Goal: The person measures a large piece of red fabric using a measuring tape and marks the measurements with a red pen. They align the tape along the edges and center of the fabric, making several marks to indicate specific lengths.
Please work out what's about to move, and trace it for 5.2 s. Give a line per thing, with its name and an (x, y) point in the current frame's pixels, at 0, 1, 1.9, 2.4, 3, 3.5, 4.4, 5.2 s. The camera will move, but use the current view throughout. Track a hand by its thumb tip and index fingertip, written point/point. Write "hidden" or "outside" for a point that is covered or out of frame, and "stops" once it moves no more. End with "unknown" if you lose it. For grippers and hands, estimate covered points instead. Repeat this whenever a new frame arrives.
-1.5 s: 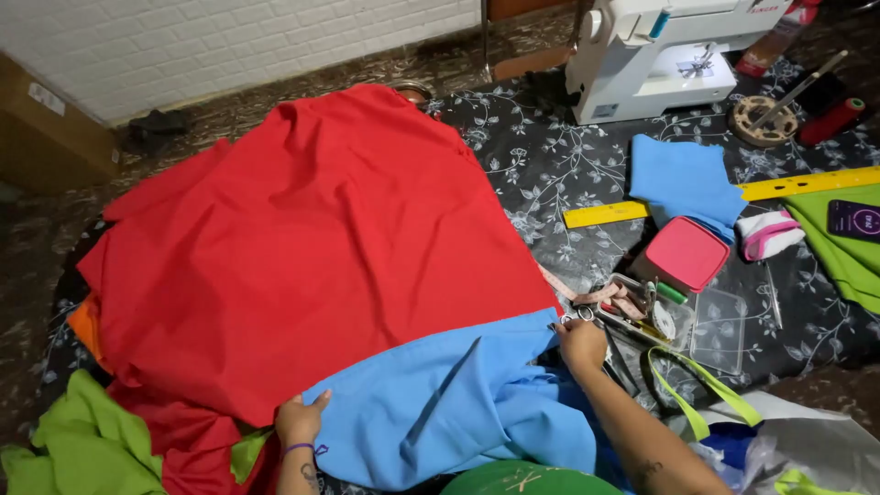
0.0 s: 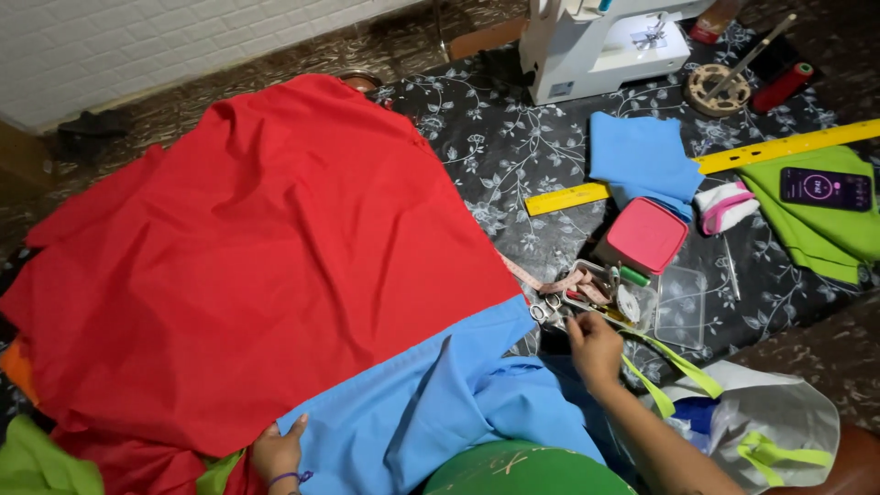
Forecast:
left hand: (303, 410)/(282, 418) (307, 410)/(286, 421) (305, 416)/(283, 428) (299, 420)/(281, 433) (406, 363)/(407, 348) (481, 379)/(478, 344) (488, 390)/(495, 351) (491, 343)/(508, 317)
right hand: (571, 320)/(575, 327) (620, 317)/(626, 323) (522, 304)/(521, 310) (522, 308)/(522, 309) (520, 315)/(520, 313) (529, 334)/(527, 333) (534, 317)/(531, 313) (529, 301)/(525, 301)

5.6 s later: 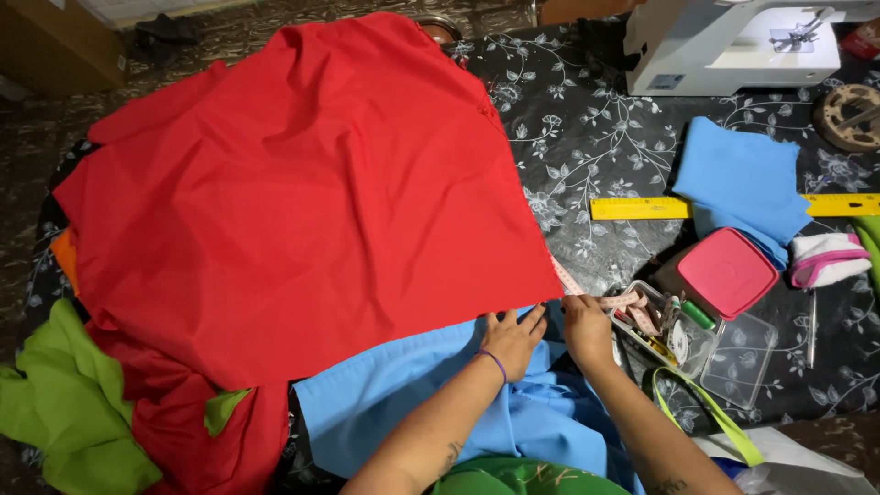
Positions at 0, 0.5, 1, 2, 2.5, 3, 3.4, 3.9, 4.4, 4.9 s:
large light blue fabric: (448, 388) (448, 389) (448, 391) (448, 391) (447, 392) (454, 392) (457, 400) (476, 414) (469, 412) (458, 401)
left hand: (518, 349)/(545, 321) (515, 356)/(546, 322) (515, 357)/(546, 323) (514, 360)/(543, 326) (517, 365)/(546, 323) (506, 337)/(513, 310) (504, 332)/(502, 326) (518, 352)/(514, 345) (513, 347)/(500, 339) (547, 342)/(557, 327)
right hand: (569, 304)/(564, 306) (567, 306)/(560, 311) (563, 307)/(554, 311) (558, 307)/(547, 308) (555, 307)/(550, 306) (572, 312)/(567, 302) (552, 318)/(547, 302) (569, 334)/(565, 331) (565, 321)/(571, 319) (564, 316)/(571, 316)

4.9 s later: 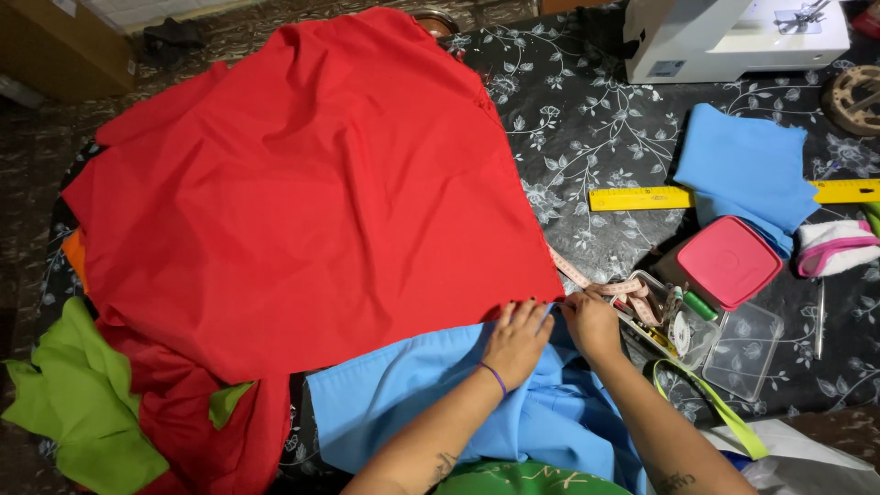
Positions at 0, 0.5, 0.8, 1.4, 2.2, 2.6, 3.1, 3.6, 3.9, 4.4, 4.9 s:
large light blue fabric: (454, 392) (453, 388) (452, 387) (453, 389) (451, 389) (447, 389) (459, 389) (460, 392) (462, 400) (474, 392) (449, 400)
left hand: (541, 332)/(552, 317) (541, 344)/(552, 329) (541, 342)/(554, 327) (541, 343)/(553, 328) (534, 340)/(554, 327) (532, 340)/(552, 329) (526, 336)/(538, 326) (523, 391)/(531, 363) (521, 392)/(527, 361) (334, 372)/(322, 361) (328, 379)/(315, 395)
right hand: (561, 307)/(568, 306) (583, 307)/(574, 297) (580, 314)/(573, 311) (574, 304)/(569, 309) (566, 306)/(558, 310) (563, 313)/(557, 308) (589, 338)/(589, 324) (677, 345)/(675, 345) (678, 341)/(683, 346) (679, 346)/(688, 351) (532, 315)/(532, 310)

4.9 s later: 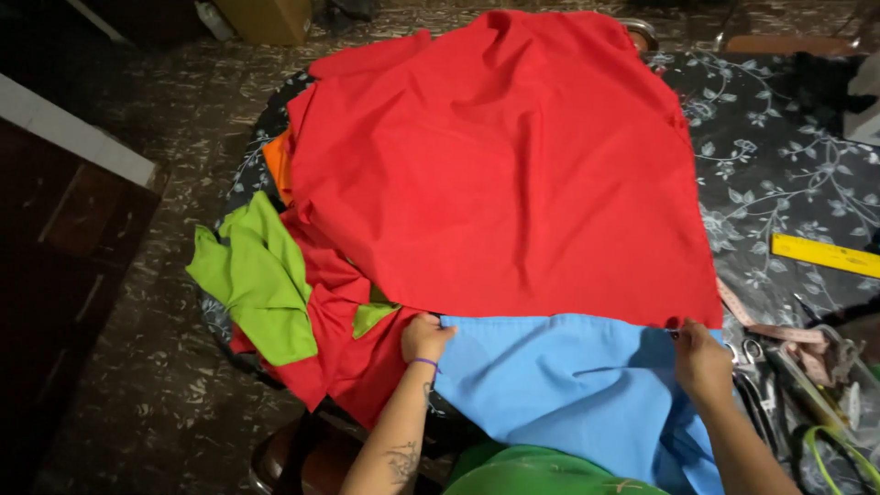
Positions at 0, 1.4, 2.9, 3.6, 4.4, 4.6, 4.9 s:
large light blue fabric: (571, 385) (572, 376) (582, 376) (588, 378) (598, 362) stops
left hand: (457, 329)/(441, 338) (434, 294)/(428, 314) (457, 316)/(445, 317) (452, 322)/(437, 334) (452, 323)/(437, 319) stops
right hand: (679, 332)/(677, 328) (693, 338)/(691, 339) (691, 335)/(692, 337) (687, 325)/(695, 311) (472, 315)/(467, 312) stops

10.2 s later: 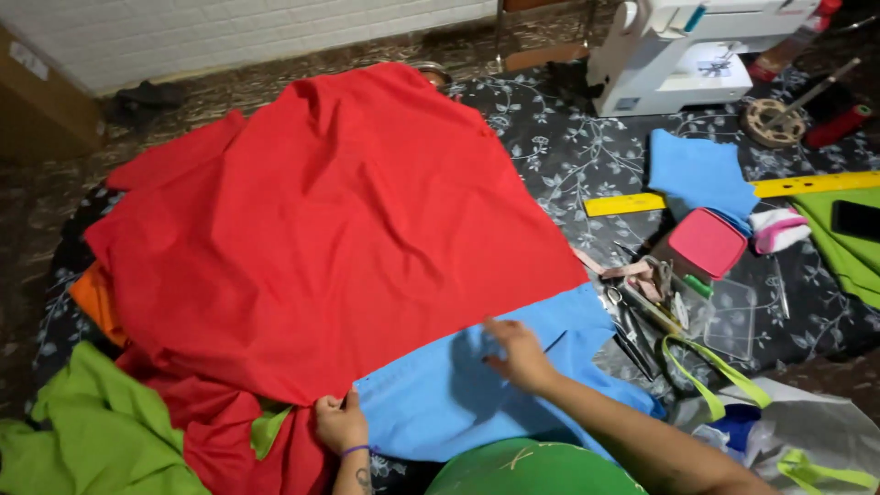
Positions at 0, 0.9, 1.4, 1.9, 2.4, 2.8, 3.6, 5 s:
left hand: (351, 388)/(339, 404) (361, 387)/(350, 388) (359, 388)/(352, 390) (359, 389)/(354, 389) (359, 389)/(353, 389) (356, 390)/(349, 389) (352, 396)/(342, 396) (360, 395)/(353, 396)
right hand: (488, 360)/(478, 323) (589, 296)/(583, 292) (592, 294)/(586, 293) (594, 295)/(586, 293) (591, 294)/(586, 293) (592, 300)/(591, 292) (673, 306)/(668, 306) (635, 255)/(632, 254)

